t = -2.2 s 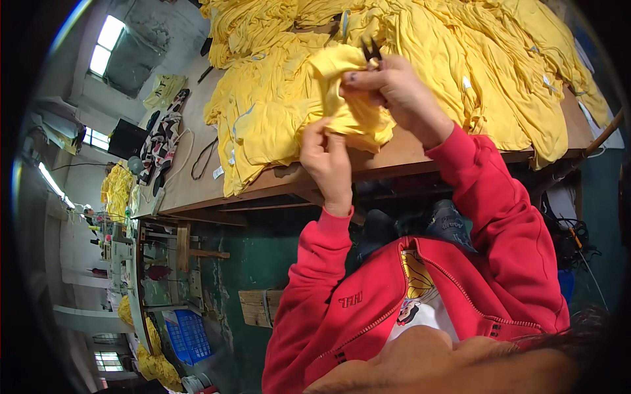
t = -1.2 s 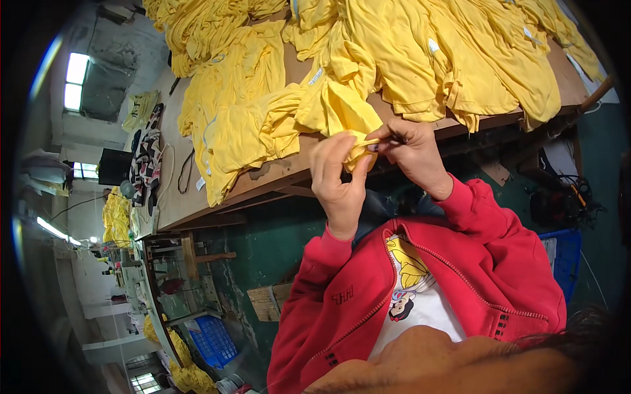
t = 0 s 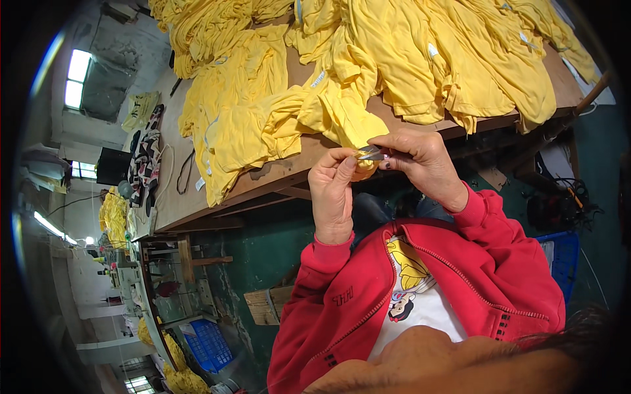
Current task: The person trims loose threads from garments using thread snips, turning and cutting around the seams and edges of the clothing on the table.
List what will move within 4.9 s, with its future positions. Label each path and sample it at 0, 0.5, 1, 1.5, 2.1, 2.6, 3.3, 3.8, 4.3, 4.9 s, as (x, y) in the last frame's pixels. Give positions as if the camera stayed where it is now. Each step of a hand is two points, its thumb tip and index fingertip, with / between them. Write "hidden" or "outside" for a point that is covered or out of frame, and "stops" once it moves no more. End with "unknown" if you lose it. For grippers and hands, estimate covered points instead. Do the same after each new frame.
black thread snips: (375, 153) (386, 141) (390, 139) (389, 131) (401, 134) (385, 153) (378, 153) (396, 155) (416, 130) (411, 150)
left hand: (351, 158)/(353, 152) (350, 158)/(343, 151) (350, 162)/(350, 162) (359, 161)/(348, 153) (366, 160)/(357, 149) (347, 162)/(342, 159) (357, 163)/(353, 159) (369, 164)/(360, 153) (374, 168)/(365, 152) (364, 163)/(352, 149)
right hand: (386, 161)/(374, 143) (391, 155)/(383, 132) (389, 157)/(383, 134) (371, 146)/(367, 145) (385, 149)/(379, 143) (394, 164)/(388, 143) (391, 159)/(387, 141) (385, 165)/(375, 155) (397, 145)/(388, 137) (397, 159)/(387, 152)

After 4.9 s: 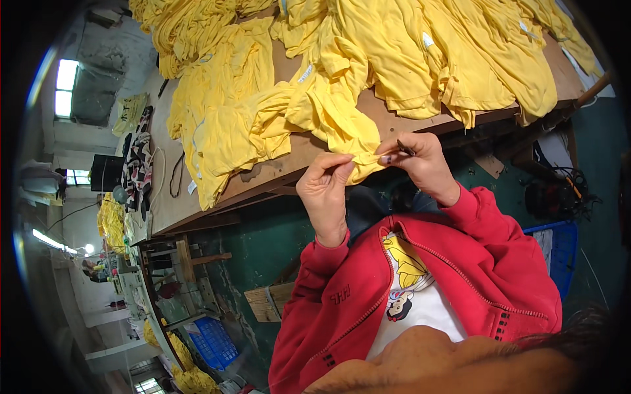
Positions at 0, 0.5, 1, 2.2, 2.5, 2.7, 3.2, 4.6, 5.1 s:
black thread snips: (405, 149) (496, 171) (368, 43) (241, 128) (261, 8) outside outside (160, 113) (356, 55)
yellow shirt with blue trim: (302, 110) (308, 110) (308, 106) (302, 127) (304, 117) (263, 79) (343, 91) (287, 162) (246, 225)
left hand: (355, 165)/(342, 150) (259, 151)/(253, 145) (261, 137)/(260, 128) (301, 165)/(288, 166) (252, 171)/(244, 168) (163, 179)/(165, 170) (203, 93)/(156, 35) (122, 167)/(112, 137) (286, 190)/(229, 201)
right hand: (391, 158)/(379, 152) (488, 170)/(475, 177) (352, 62)/(341, 55) (242, 132)/(234, 118) (244, 30)/(240, 32) outside (164, 3)/(143, 12) (175, 155)/(163, 156) (232, 289)/(199, 303)

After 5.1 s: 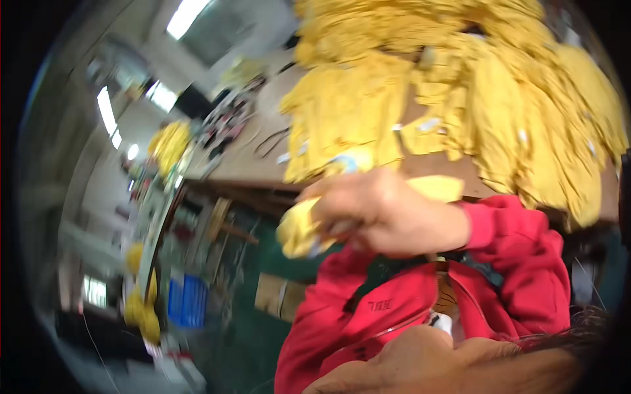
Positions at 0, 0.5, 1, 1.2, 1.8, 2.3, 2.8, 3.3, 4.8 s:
black thread snips: (492, 125) (531, 154) (519, 152) (520, 152) (513, 115) (510, 113) (506, 112) (539, 55) hidden
yellow shirt with blue trim: (320, 212) (275, 106) (323, 126) stops
yellow shirt with blue trim: (491, 110) (491, 110) (500, 106) (501, 103) (466, 127) (470, 123) (467, 132) (474, 125) (448, 139)
left hand: (399, 191)/(366, 170) (248, 26)/(231, 13) (479, 93)/(468, 94) (461, 82)/(455, 87) (390, 167)/(390, 174) (446, 144)/(445, 125) (437, 219)/(448, 227) (441, 203)/(455, 210) (425, 90)/(424, 86)
right hand: (356, 219)/(330, 210) (525, 152)/(527, 145) (520, 155)/(521, 151) (521, 153)/(523, 149) (500, 111)/(510, 107) (441, 202)/(429, 200) (490, 105)/(492, 107) (519, 48)/(520, 40) (452, 90)/(453, 89)

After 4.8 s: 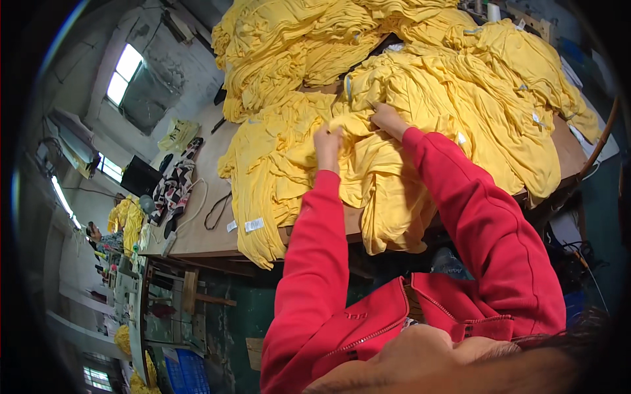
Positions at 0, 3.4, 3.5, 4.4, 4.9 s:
black thread snips: hidden (432, 236) (431, 234) (422, 196) (420, 200)
yellow shirt with blue trim: (375, 172) (396, 188) (395, 188) (390, 184) (390, 182)
left hand: (342, 126)/(340, 122) (416, 205)/(410, 196) (414, 204)/(409, 197) (408, 207)/(400, 194) (412, 210)/(402, 192)
right hand: (370, 115)/(370, 113) (434, 226)/(437, 212) (434, 226)/(436, 212) (429, 205)/(427, 190) (431, 206)/(427, 193)

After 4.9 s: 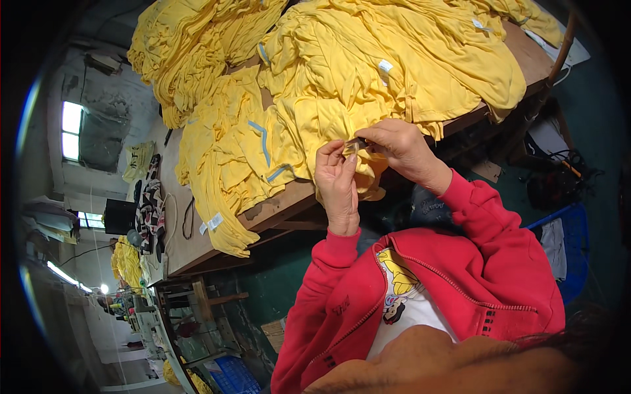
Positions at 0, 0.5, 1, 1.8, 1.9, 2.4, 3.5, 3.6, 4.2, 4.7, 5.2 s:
black thread snips: (359, 144) (373, 152) (376, 145) (378, 105) (385, 107) (376, 123) (369, 142) (370, 158) (409, 22) (354, 129) (367, 96)
yellow shirt with blue trim: (320, 134) (321, 134) (324, 135) (327, 133) (326, 132) (326, 131) (326, 130) (327, 130) (335, 123) stops
left hand: (354, 156)/(338, 140) (347, 155)/(335, 143) (365, 178)/(349, 171) (328, 139)/(328, 136) (327, 141)/(326, 137) (332, 145)/(329, 141) (332, 142)/(332, 138) (328, 143)/(329, 138) (264, 161)/(264, 156) (279, 164)/(274, 162) (301, 162)/(296, 153)
right hand: (374, 147)/(363, 134) (373, 157)/(366, 142) (376, 142)/(371, 133) (369, 112)/(363, 107) (378, 112)/(369, 105) (361, 135)/(354, 131) (374, 145)/(365, 128) (381, 152)/(367, 139) (387, 29)/(384, 27) (351, 128)/(346, 128) (372, 107)/(368, 93)

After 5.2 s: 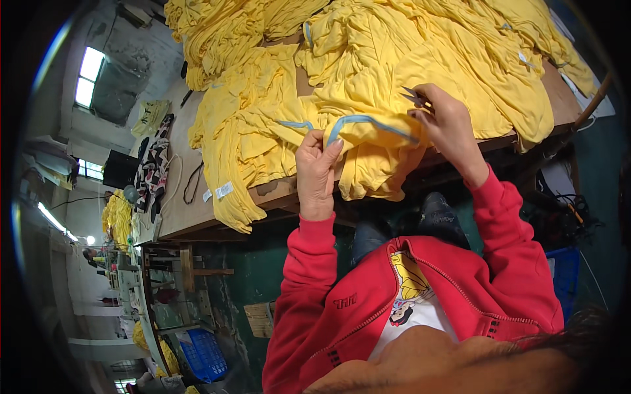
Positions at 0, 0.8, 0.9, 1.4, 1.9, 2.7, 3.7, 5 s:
black thread snips: (416, 98) (378, 145) (378, 144) (384, 143) (379, 149) (421, 133) (396, 153) (401, 187)
left hand: (337, 145)/(333, 136) (343, 139)/(351, 131) (345, 140)/(354, 130) (347, 141)/(356, 132) (355, 142)/(367, 134) (367, 146)/(374, 143) (365, 147)/(371, 144) (371, 147)/(358, 131)
right hand: (418, 109)/(418, 95) (386, 153)/(381, 135) (385, 153)/(382, 136) (394, 152)/(392, 134) (391, 158)/(388, 138) (407, 149)/(406, 150) (408, 161)/(400, 142) (413, 188)/(399, 178)

